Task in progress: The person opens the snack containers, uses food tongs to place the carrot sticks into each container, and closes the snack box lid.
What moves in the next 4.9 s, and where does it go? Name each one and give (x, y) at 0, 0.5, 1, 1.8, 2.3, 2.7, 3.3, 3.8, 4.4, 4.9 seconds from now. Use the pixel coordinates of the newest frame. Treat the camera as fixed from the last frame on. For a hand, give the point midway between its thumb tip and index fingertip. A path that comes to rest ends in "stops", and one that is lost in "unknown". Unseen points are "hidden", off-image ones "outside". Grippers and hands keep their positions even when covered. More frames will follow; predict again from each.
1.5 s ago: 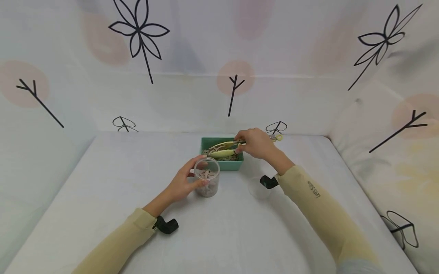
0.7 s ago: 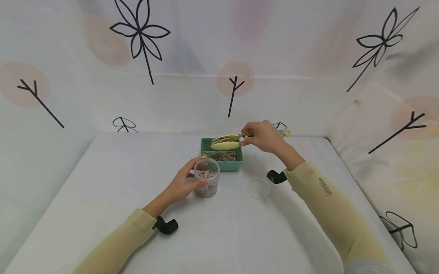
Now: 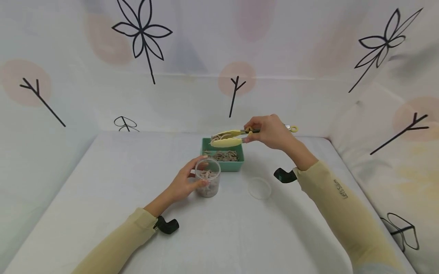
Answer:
yellow food tongs: (252, 135) (246, 144) (243, 147) (243, 146) (258, 139) (254, 143) (248, 144) (250, 144) (252, 139) (249, 148)
bunch of brownish snack sticks: (217, 139) (211, 155) (209, 164) hidden hidden hidden hidden hidden hidden hidden
bunch of brownish snack sticks: hidden hidden hidden hidden hidden hidden hidden (217, 148) (214, 141) (208, 157)
right hand: (250, 136) (244, 147) (239, 155) (242, 152) (256, 141) (249, 145) (244, 148) (248, 144) (251, 140) (248, 151)

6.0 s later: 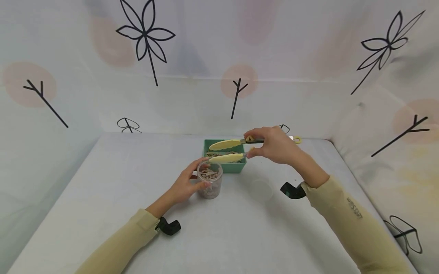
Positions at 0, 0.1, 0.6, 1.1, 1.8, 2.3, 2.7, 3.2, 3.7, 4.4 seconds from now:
yellow food tongs: (252, 148) (254, 145) (253, 147) (243, 149) (240, 151) (241, 150) (248, 141) (249, 140) (246, 153) (252, 147)
bunch of brownish snack sticks: hidden hidden hidden hidden hidden hidden (217, 144) (212, 143) (209, 163) hidden
right hand: (252, 147) (254, 145) (249, 147) (238, 150) (236, 152) (238, 152) (245, 142) (249, 141) (244, 157) (252, 147)

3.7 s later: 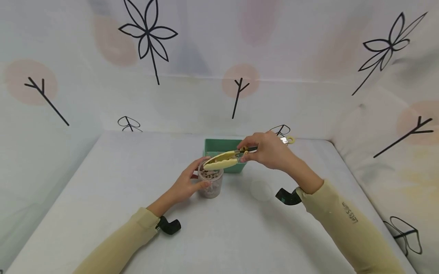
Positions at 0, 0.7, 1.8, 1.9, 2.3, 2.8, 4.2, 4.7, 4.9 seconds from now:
yellow food tongs: (248, 153) (253, 147) (249, 150) (249, 150) (251, 145) (256, 138) (252, 148) (278, 149) (284, 155)
bunch of brownish snack sticks: hidden hidden hidden hidden (214, 151) (214, 142) hidden hidden hidden
right hand: (245, 157) (253, 146) (243, 153) (244, 153) (249, 146) (254, 139) (252, 149) (282, 147) (289, 153)

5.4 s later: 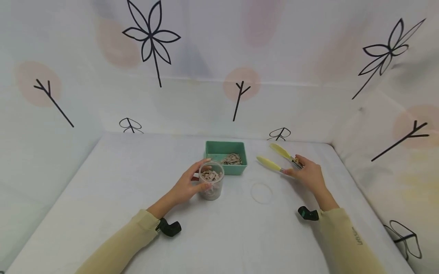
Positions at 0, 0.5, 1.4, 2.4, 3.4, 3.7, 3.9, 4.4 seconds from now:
clear round plastic lid: (261, 193) (261, 193) (261, 193) (260, 190) (225, 170) (215, 171) stops
right hand: (296, 163) (298, 166) (272, 184) (262, 194) (224, 173) (215, 174) stops

